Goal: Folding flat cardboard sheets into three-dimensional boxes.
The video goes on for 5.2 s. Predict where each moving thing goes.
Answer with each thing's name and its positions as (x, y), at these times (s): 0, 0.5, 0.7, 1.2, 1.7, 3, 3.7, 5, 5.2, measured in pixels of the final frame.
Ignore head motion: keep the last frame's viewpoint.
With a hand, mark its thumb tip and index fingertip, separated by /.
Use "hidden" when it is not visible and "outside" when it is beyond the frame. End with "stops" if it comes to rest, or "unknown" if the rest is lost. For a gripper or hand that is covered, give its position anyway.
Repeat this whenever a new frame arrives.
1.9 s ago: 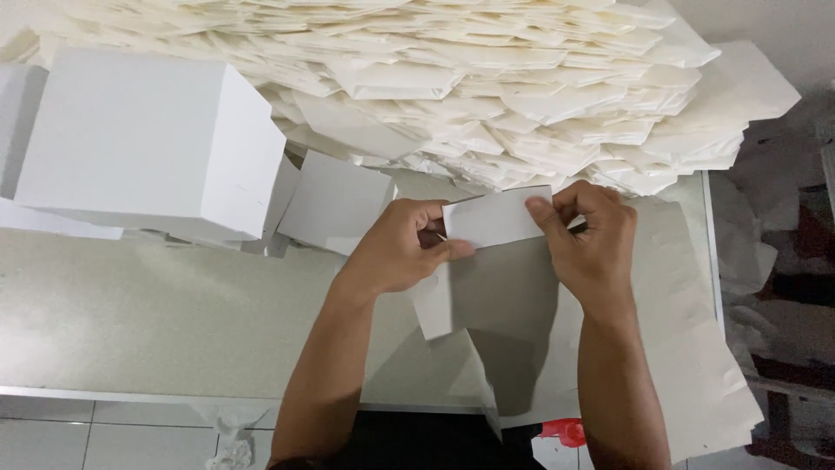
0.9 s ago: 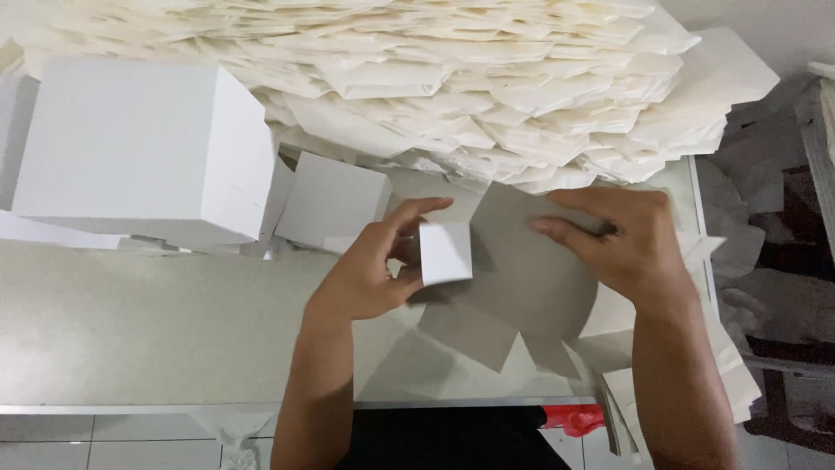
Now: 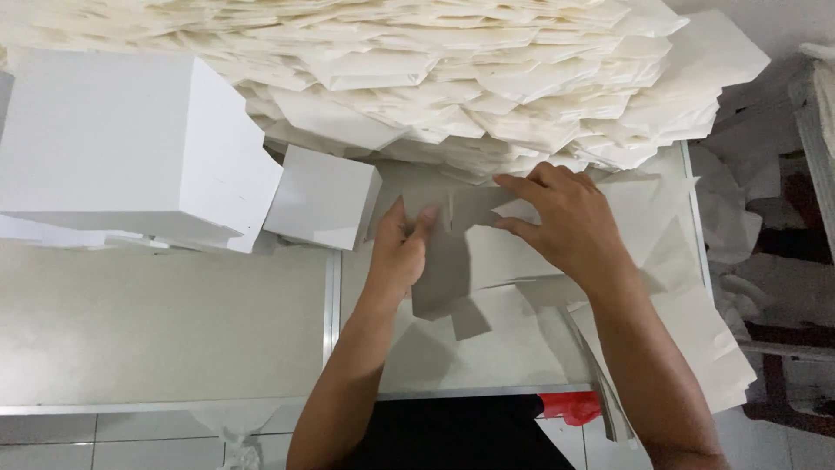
grey and white die-cut cardboard box blank: (509, 261) (499, 268) (501, 262) (501, 265) (504, 263) (507, 276) (505, 280) stops
left hand: (432, 206)/(442, 198) (468, 276)/(469, 248) (461, 308)/(472, 270) (465, 321)/(477, 281) (463, 322)/(471, 280) (458, 313)/(450, 264) (444, 301)/(420, 239) (450, 290)/(431, 252) (473, 257)/(463, 226)
right hand: (506, 220)/(503, 185) (465, 234)/(469, 205) (470, 224)/(469, 202) (481, 227)/(472, 203) (495, 220)/(488, 204) (471, 239)/(468, 231) (451, 273)/(440, 243) (520, 238)/(515, 207) (508, 237)/(509, 223)

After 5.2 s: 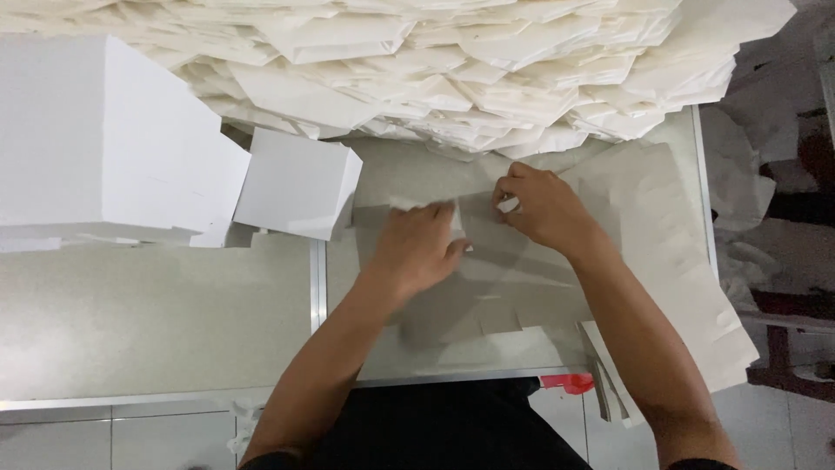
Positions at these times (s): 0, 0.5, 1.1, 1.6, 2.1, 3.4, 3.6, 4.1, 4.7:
grey and white die-cut cardboard box blank: (493, 268) (498, 265) (504, 262) (506, 265) (510, 264) (499, 299) (500, 317) (485, 323) (473, 292)
left hand: (460, 243)/(450, 209) (475, 213)/(480, 196) (492, 253)/(494, 244) (492, 262)/(503, 235) (497, 274)/(509, 231) (528, 242)/(514, 242) (512, 245)/(507, 260) (512, 267)/(498, 271) (523, 230)/(508, 216)
right hand: (498, 219)/(499, 204) (514, 210)/(515, 183) (510, 201)/(507, 177) (513, 201)/(506, 179) (538, 212)/(531, 191) (538, 260)/(566, 250) (574, 235)/(607, 212) (592, 236)/(610, 189) (585, 170)/(601, 132)

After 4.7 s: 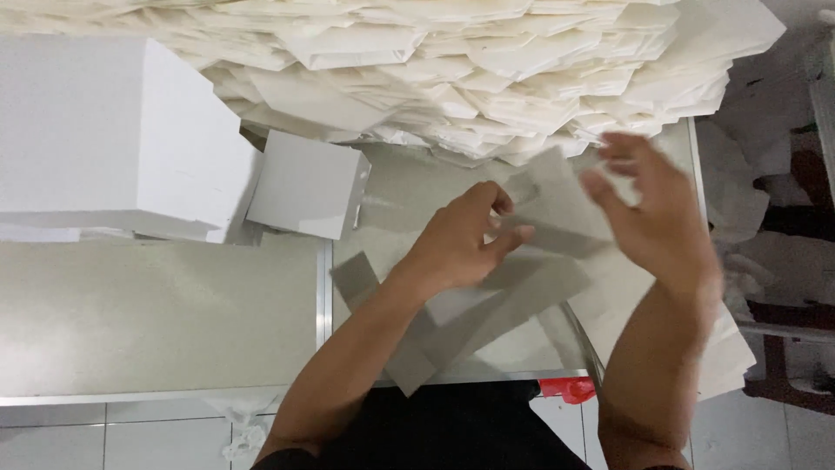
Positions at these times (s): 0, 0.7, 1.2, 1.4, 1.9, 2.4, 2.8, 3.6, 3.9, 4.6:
grey and white die-cut cardboard box blank: (476, 290) (488, 265) (537, 276) (549, 257) (496, 260) (473, 263) (468, 264) (452, 277) (449, 274) (487, 255)
left hand: (526, 230)/(510, 217) (489, 203)/(480, 200) (542, 220)/(526, 226) (511, 193)/(478, 221) (444, 197)/(447, 202) (485, 244)/(455, 161) (419, 212)/(416, 161) (448, 193)/(432, 185) (425, 183)/(421, 173) (434, 203)/(433, 142)
right hand: (586, 173)/(600, 137) (581, 201)/(588, 199) (602, 167)/(615, 160) (680, 120)/(717, 104) (594, 218)/(565, 175) (494, 223)/(518, 179) (492, 234)/(554, 167) (475, 258)/(527, 176) (471, 263)/(522, 183) (522, 204)/(545, 170)

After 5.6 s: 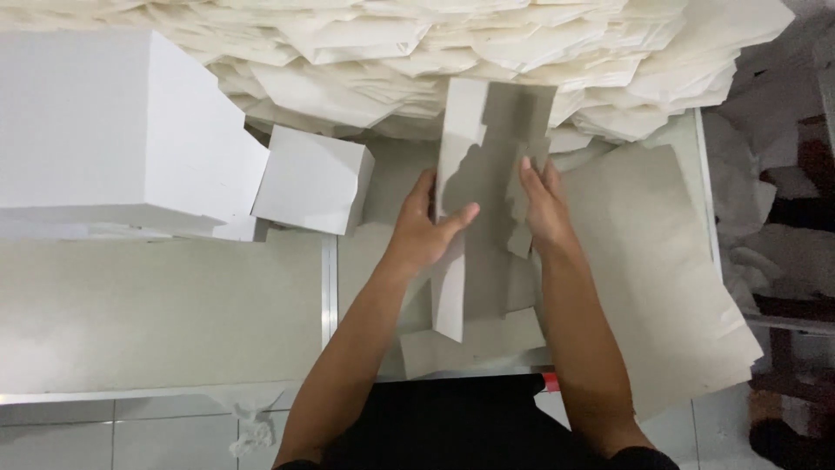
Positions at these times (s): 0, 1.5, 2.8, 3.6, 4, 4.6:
grey and white die-cut cardboard box blank: (485, 228) (475, 261) (504, 252) (513, 251) (521, 261) (496, 249)
left hand: (479, 204)/(457, 177) (450, 251)/(462, 209) (436, 244)/(404, 197) (427, 244)/(431, 210) (447, 268)/(434, 205) (462, 242)/(420, 190)
right hand: (518, 151)/(543, 159) (494, 209)/(498, 204) (619, 167)/(597, 185) (652, 182)/(634, 203) (603, 210)/(594, 193) (554, 235)/(558, 176)

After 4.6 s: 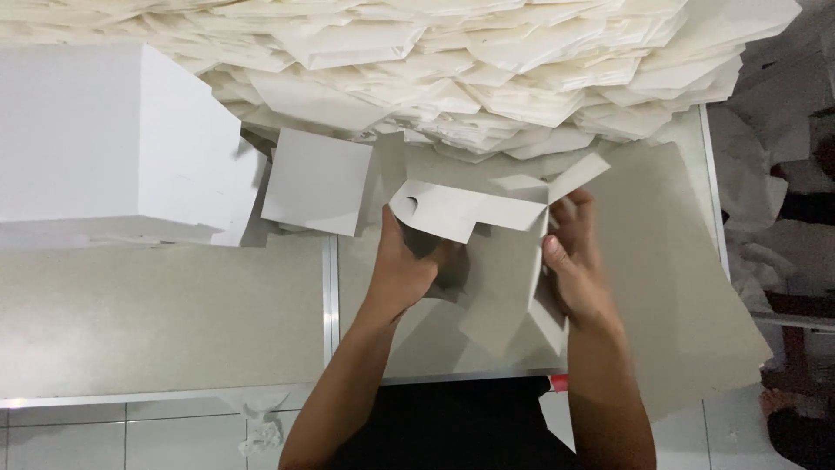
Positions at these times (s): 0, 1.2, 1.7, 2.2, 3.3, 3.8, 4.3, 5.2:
grey and white die-cut cardboard box blank: (493, 255) (476, 251) (475, 237) (514, 225) (488, 224) (485, 221) (489, 229) (551, 291)
left hand: (459, 248)/(417, 195) (404, 207)/(400, 205) (453, 232)/(437, 221) (449, 230)/(459, 228) (456, 240)/(456, 181) (445, 256)/(471, 199) (464, 256)/(492, 236) (503, 303)/(454, 188)
right hand: (550, 241)/(556, 180) (518, 242)/(520, 214) (497, 240)/(506, 215) (587, 216)/(566, 259) (539, 218)/(550, 180) (552, 191)/(576, 163) (584, 219)/(567, 208) (580, 249)/(585, 213)

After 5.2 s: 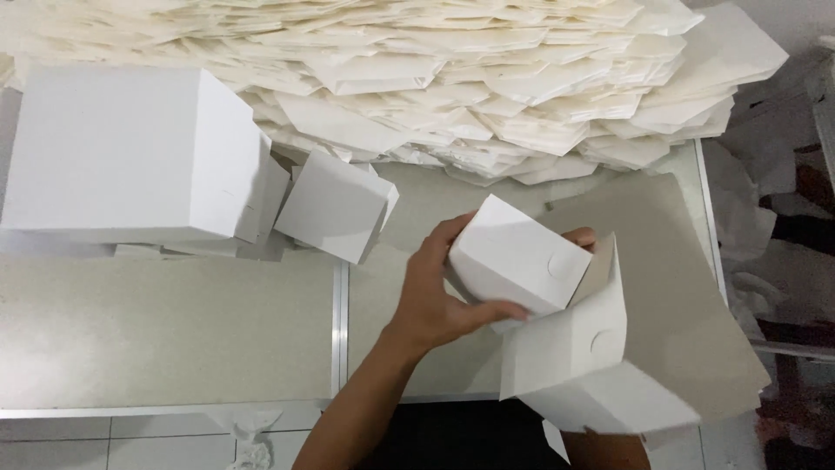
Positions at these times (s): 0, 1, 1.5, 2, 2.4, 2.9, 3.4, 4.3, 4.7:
grey and white die-cut cardboard box blank: (561, 313) (465, 258) (504, 278) (481, 334) (482, 326) (479, 306) (484, 316) (494, 313) (497, 311)
left hand: (521, 323)/(474, 212) (459, 253)/(425, 189) (440, 249)/(421, 219) (435, 277)/(414, 267) (432, 271)/(384, 224) (463, 256)/(442, 241) (455, 261)/(456, 260) (479, 266)/(476, 256) (488, 271)/(476, 263)
right hand: (585, 273)/(590, 238) (524, 286)/(502, 267) (517, 211)/(514, 191) (462, 254)/(459, 250) (467, 245)/(463, 241) (511, 230)/(509, 229) (510, 263)/(503, 257) (497, 241)/(502, 238) (489, 254)/(503, 232)

